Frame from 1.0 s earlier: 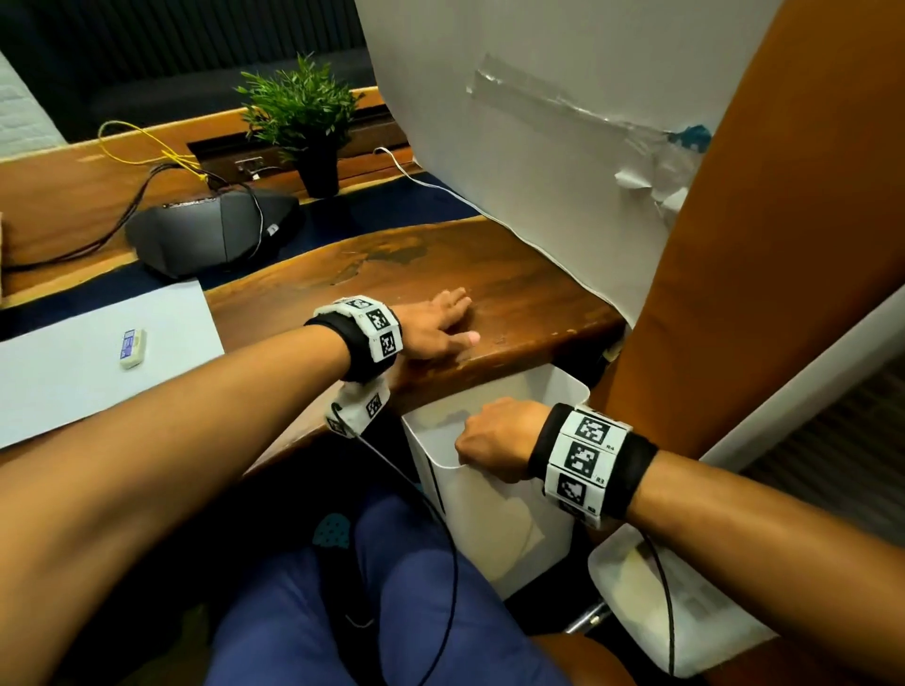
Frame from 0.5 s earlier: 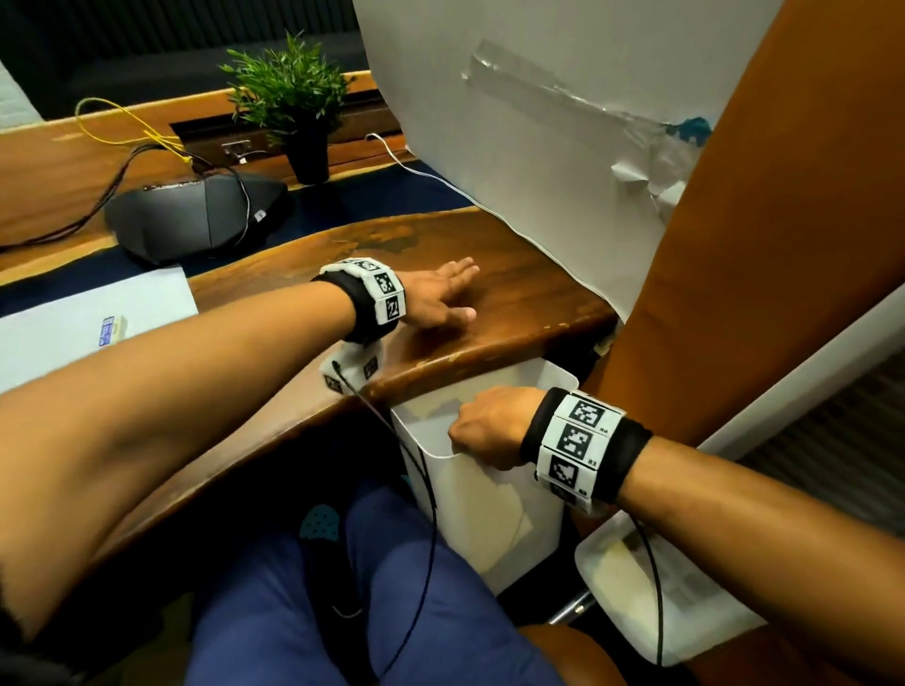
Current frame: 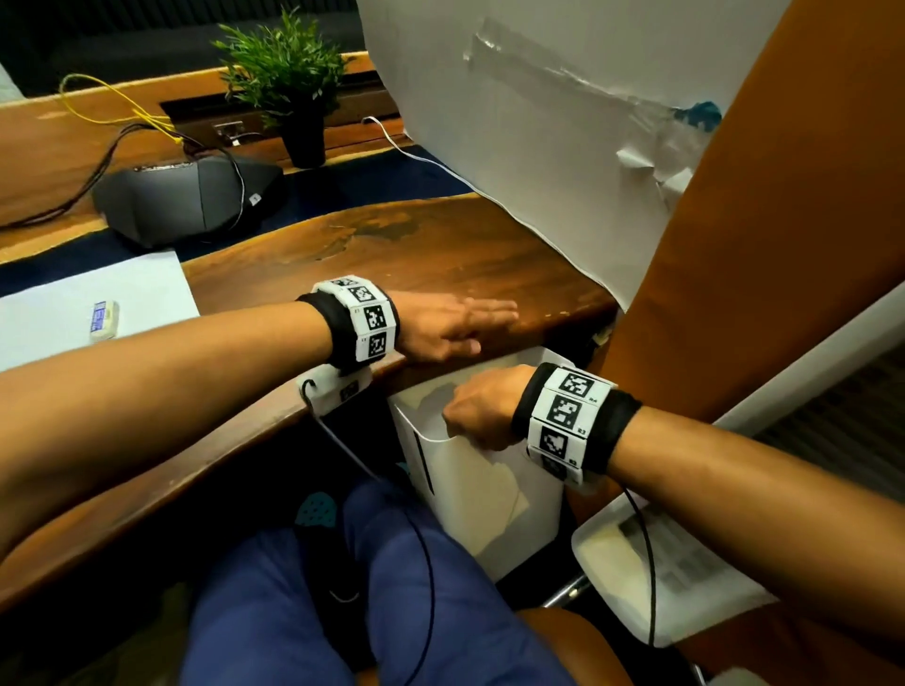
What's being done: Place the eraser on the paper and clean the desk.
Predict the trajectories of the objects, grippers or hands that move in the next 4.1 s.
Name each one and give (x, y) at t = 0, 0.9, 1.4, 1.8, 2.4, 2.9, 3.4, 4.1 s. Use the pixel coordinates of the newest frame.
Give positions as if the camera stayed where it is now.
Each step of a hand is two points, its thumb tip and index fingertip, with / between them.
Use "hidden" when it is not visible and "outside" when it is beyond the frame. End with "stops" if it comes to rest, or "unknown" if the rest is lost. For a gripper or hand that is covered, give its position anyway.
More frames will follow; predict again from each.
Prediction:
white plastic waste bin: (481, 458) (481, 457) (482, 459) (483, 460) (487, 468) (484, 465) (476, 456) (477, 478)
left hand: (481, 349)/(516, 313) (506, 335)/(511, 282) (503, 344)/(514, 328) (434, 297)/(458, 290) (410, 456)/(461, 318) (439, 356)/(477, 314) (390, 368)/(403, 318) (385, 372)/(406, 313)
right hand: (489, 433)/(475, 433) (490, 443)/(467, 439) (482, 438)/(462, 435) (487, 438)/(468, 438) (482, 445)/(461, 433) (482, 441)/(473, 440) (448, 442)/(447, 442) (474, 519)/(474, 523)

